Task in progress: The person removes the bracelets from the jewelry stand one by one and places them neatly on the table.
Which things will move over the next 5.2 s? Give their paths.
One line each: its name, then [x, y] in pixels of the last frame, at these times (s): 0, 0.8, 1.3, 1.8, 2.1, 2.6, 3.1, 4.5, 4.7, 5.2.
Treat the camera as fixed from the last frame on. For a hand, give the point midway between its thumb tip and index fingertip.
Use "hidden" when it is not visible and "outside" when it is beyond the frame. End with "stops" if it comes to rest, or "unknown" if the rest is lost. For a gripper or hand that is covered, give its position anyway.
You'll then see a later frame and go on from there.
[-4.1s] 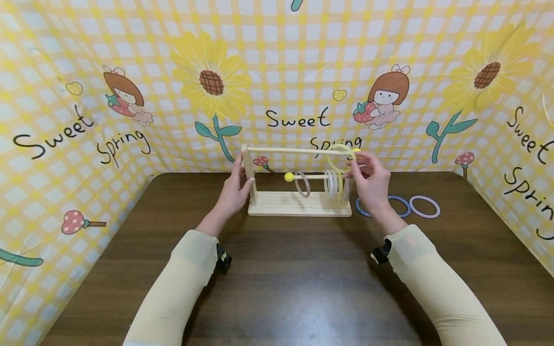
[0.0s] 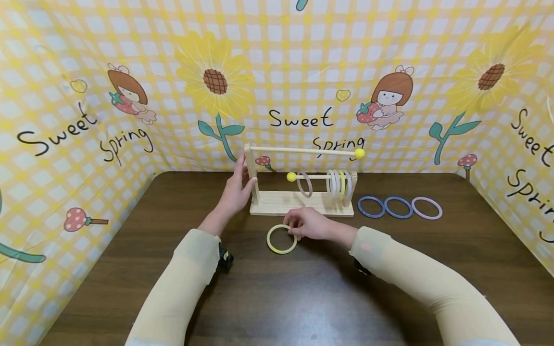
taupe bracelet: [305, 185] [305, 185] [305, 185] [305, 186] [304, 186] [302, 185] [292, 183] [309, 218] [312, 223] [314, 233]
right hand: [278, 229] [286, 214] [305, 189] [299, 189] [300, 188] [297, 187] [288, 185] [303, 207] [306, 211] [306, 219]

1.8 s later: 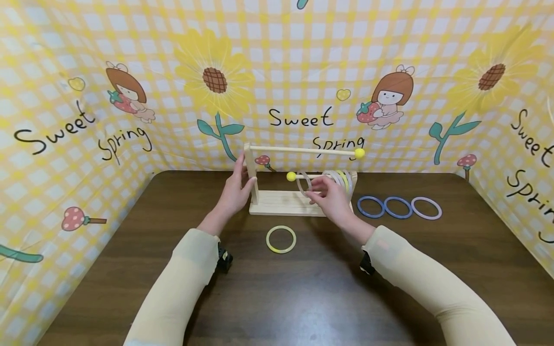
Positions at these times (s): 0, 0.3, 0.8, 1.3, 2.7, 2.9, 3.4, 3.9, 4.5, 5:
taupe bracelet: [305, 185] [304, 185] [302, 185] [291, 182] [309, 218] [312, 223] [314, 233] [314, 237] stops
right hand: [298, 189] [299, 188] [296, 186] [288, 185] [302, 207] [306, 211] [306, 218] [305, 223] [305, 225] [318, 203]

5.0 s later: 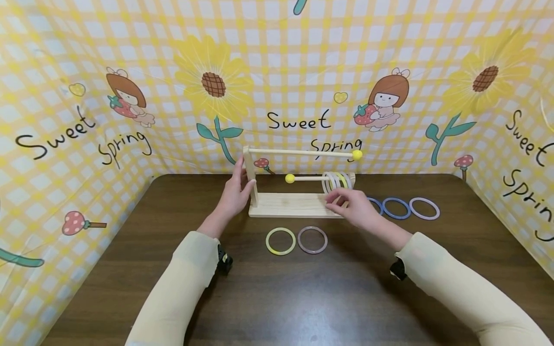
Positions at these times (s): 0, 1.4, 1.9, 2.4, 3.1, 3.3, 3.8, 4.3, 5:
white bracelet: [328, 185] [328, 183] [323, 188] [317, 189] [299, 183] [292, 184] [296, 193] [318, 208] [347, 225]
right hand: [316, 204] [318, 193] [310, 193] [306, 193] [292, 188] [288, 189] [297, 191] [317, 199] [343, 214]

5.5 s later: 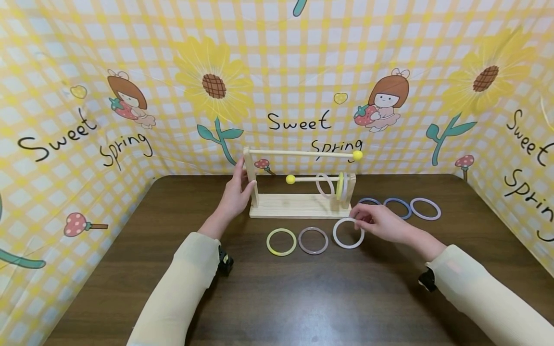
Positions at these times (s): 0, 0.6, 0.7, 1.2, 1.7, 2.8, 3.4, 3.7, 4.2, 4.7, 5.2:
pale pink bracelet: [325, 185] [325, 185] [325, 185] [325, 185] [325, 185] [324, 186] [316, 188] [307, 189] [295, 186] [291, 193] [313, 200]
right hand: [343, 221] [338, 226] [339, 227] [340, 230] [336, 218] [308, 200] [304, 196] [300, 193] [290, 190] [291, 192] [312, 195]

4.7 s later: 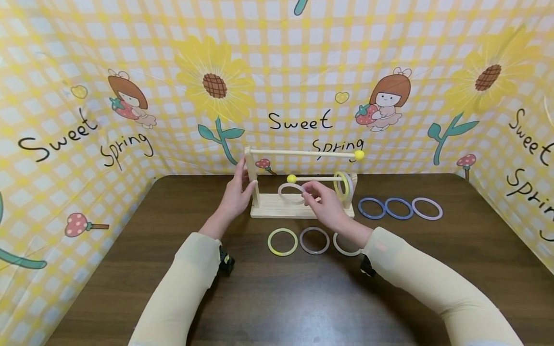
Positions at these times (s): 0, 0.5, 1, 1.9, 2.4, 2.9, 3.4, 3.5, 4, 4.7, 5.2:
pale pink bracelet: [293, 193] [315, 200] [351, 202] [388, 215] [388, 227] [385, 235] [383, 243] stops
right hand: [292, 192] [314, 195] [351, 194] [385, 205] [381, 215] [377, 224] [373, 230] [372, 231] [370, 225] [356, 203] [341, 200]

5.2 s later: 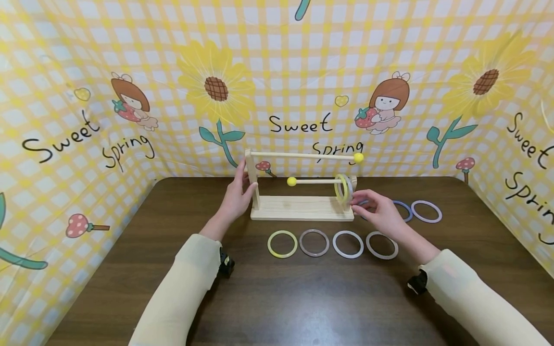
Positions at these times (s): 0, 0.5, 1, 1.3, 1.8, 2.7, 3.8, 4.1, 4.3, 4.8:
yellow bracelet: [341, 188] [341, 188] [333, 188] [328, 189] [325, 189] [303, 187] [305, 197] [326, 203] [341, 202] [385, 200]
pale lavender bracelet: [347, 188] [348, 187] [337, 184] [332, 185] stops
right hand: [341, 202] [336, 199] [329, 199] [323, 198] [313, 196] [300, 191] [308, 194] [328, 198] [344, 196] [387, 194]

